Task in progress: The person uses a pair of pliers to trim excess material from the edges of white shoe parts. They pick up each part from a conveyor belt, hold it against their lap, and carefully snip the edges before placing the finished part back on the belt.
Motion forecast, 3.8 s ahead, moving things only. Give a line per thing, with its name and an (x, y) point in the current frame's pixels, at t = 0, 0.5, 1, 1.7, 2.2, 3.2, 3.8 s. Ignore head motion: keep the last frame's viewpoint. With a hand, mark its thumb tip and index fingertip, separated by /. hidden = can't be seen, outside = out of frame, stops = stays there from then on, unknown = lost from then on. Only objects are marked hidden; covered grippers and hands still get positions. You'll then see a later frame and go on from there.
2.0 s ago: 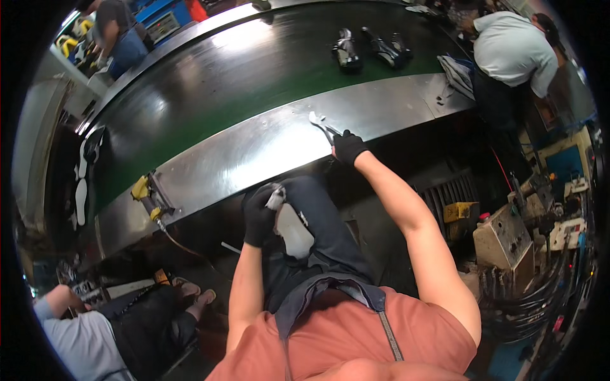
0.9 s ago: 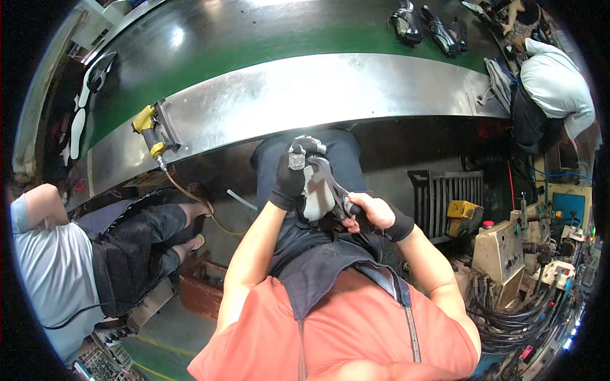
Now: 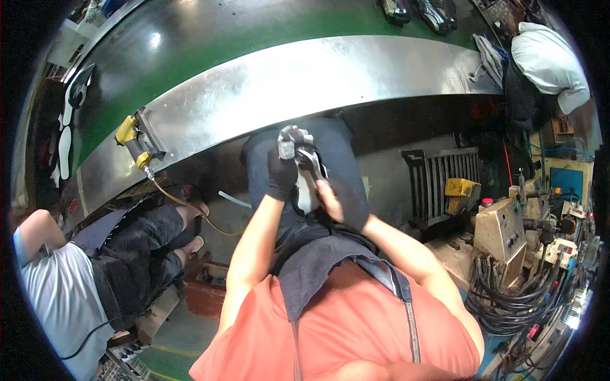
metal lasting pliers: (314, 171) (315, 176) (311, 181) (331, 214) (346, 240) (334, 165) (333, 189)
black and white shoe on a last: (304, 179) (307, 180) (299, 177) (304, 224) (312, 209) (319, 173) (321, 167)
left hand: (288, 137)/(301, 131) (288, 136)/(306, 135) (278, 148)/(299, 142) (279, 211)/(313, 212) (272, 171)/(301, 173) (314, 183)/(298, 170) (327, 194)/(304, 172)
right hand: (318, 184)/(319, 195) (325, 177)/(306, 188) (312, 196)/(308, 199) (349, 265)/(341, 249) (340, 246)/(334, 229) (338, 157)/(328, 172) (341, 193)/(350, 191)

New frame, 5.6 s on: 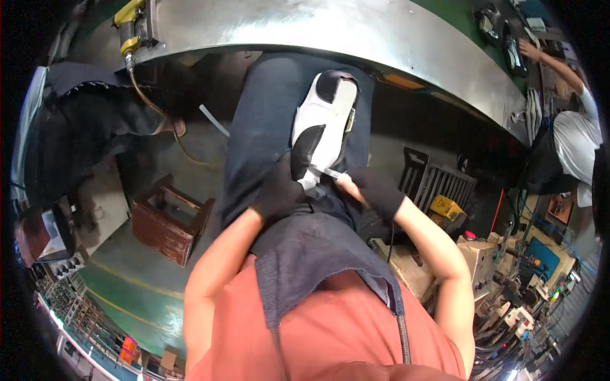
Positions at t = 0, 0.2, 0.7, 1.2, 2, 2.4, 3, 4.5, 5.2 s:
metal lasting pliers: (331, 173) (328, 171) (357, 179) (330, 165) (365, 169) (370, 136) (357, 137) (372, 152) (339, 139)
black and white shoe on a last: (322, 129) (321, 125) (325, 122) (329, 124) (294, 157) (323, 110) (310, 112) (309, 102) (297, 97)
left hand: (317, 177)/(304, 151) (312, 182)/(305, 162) (318, 159)/(306, 139) (321, 175)/(308, 138) (329, 127)/(313, 78) (293, 134)/(289, 120) (218, 184)/(203, 169) (301, 152)/(283, 123) (294, 129)/(273, 106)
right hand: (340, 184)/(349, 183) (336, 183)/(346, 180) (365, 189)/(373, 187) (340, 186)/(344, 183) (367, 182)/(357, 194) (374, 151)/(360, 162) (357, 154)/(350, 164) (323, 152)/(339, 145) (345, 155)/(359, 151)

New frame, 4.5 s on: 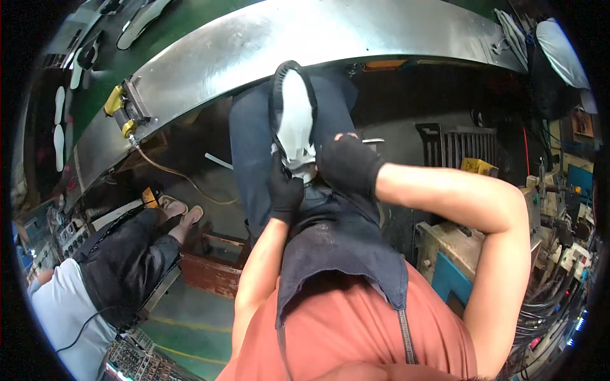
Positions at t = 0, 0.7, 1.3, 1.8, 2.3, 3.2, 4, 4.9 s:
metal lasting pliers: (367, 142) (329, 142) (306, 157) (310, 135) (296, 202) (291, 149) (305, 117) (350, 140)
black and white shoe on a last: (295, 119) (283, 119) (292, 117) (300, 120) (302, 121) (307, 127) (307, 127) (289, 104)
left hand: (305, 165)/(281, 145) (292, 147)/(267, 134) (282, 124)/(286, 126) (285, 129)/(285, 117) (307, 142)/(284, 116) (306, 133)/(291, 111) (298, 132)/(293, 119) (275, 85)/(277, 74)
right hand: (322, 159)/(335, 147) (340, 155)/(353, 146) (318, 172)/(330, 165) (326, 144)/(342, 137) (327, 191)/(342, 170) (327, 150)/(331, 141) (321, 136)/(335, 139) (351, 150)/(344, 168)

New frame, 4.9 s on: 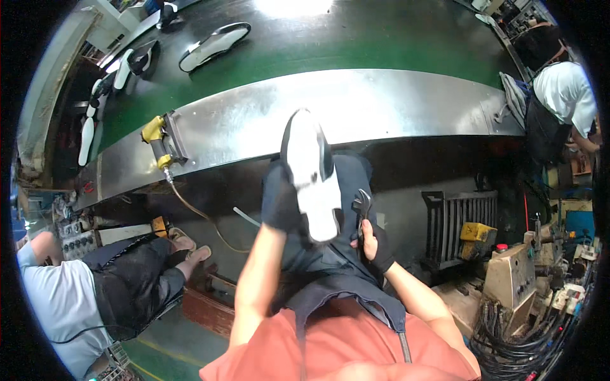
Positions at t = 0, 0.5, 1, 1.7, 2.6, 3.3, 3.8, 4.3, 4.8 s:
metal lasting pliers: (362, 211) (366, 214) (366, 220) (361, 208) (329, 216) (319, 208) (327, 205) (326, 215) (324, 226)
black and white shoe on a last: (312, 173) (344, 27) stops
black and white shoe on a last: (214, 47) (214, 47) (232, 39) (260, 150) (320, 217) (311, 207) (317, 208) (308, 258) (305, 262)
left hand: (307, 161)/(308, 149) (280, 106)/(274, 94) (217, 55)/(201, 55) (214, 142)/(212, 118) (302, 177)/(326, 180) (299, 170)/(319, 175) (311, 173)/(323, 171) (268, 249)/(311, 231) (308, 262)/(319, 247)
right hand: (363, 220)/(355, 235) (373, 219)/(359, 232) (368, 224)/(357, 243) (366, 215)/(351, 225) (343, 220)/(322, 232) (320, 225)/(316, 231) (330, 222)/(327, 232) (339, 297)/(337, 279) (344, 297)/(341, 279)

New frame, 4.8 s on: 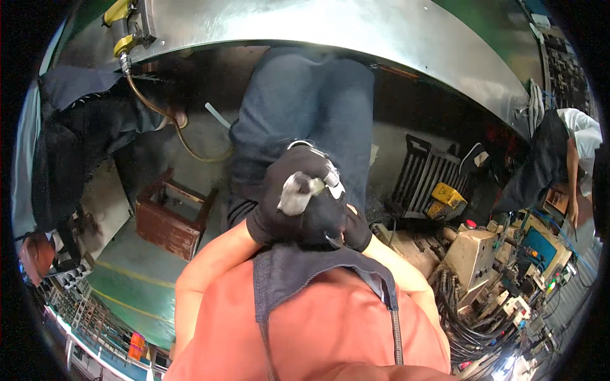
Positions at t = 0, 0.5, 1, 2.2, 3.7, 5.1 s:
metal lasting pliers: (330, 149) (325, 162) (331, 164) hidden (337, 135) hidden
black and white shoe on a last: (318, 205) (321, 149) (324, 145) (308, 189) (340, 134) (321, 192)
left hand: (323, 206)/(331, 182) (312, 128)/(310, 89) (321, 106)/(322, 84) (263, 166)/(306, 142) (358, 90)/(356, 76) (284, 126)/(312, 124)
right hand: (325, 235)/(324, 213) (333, 172)/(301, 172) (343, 167)/(312, 180) (327, 223)/(330, 209) (346, 149)/(327, 164) (333, 205)/(328, 200)

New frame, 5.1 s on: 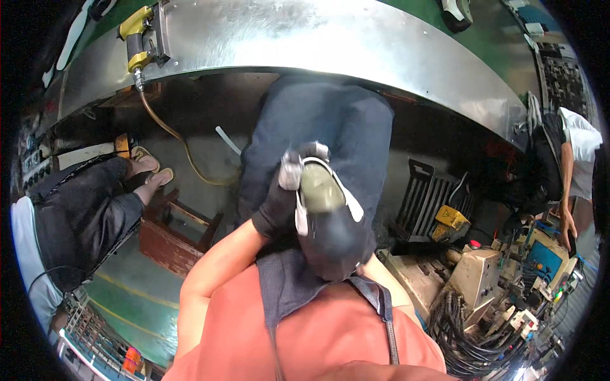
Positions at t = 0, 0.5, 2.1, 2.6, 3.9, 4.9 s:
metal lasting pliers: hidden (358, 154) (358, 186) (341, 187) (340, 202) (348, 180)
black and white shoe on a last: (328, 217) (334, 161) (346, 155) (335, 157) (342, 151) (343, 152)
left hand: (292, 153)/(319, 151) (324, 148)/(319, 128) (344, 157)/(328, 121) (332, 208)/(304, 163) (340, 203)/(325, 165) (332, 205)/(314, 166)
right hand: (339, 230)/(334, 225) (361, 164)/(343, 183) (369, 188)/(358, 201) (354, 197)/(357, 199) (357, 222)/(367, 213) (352, 195)/(351, 198)

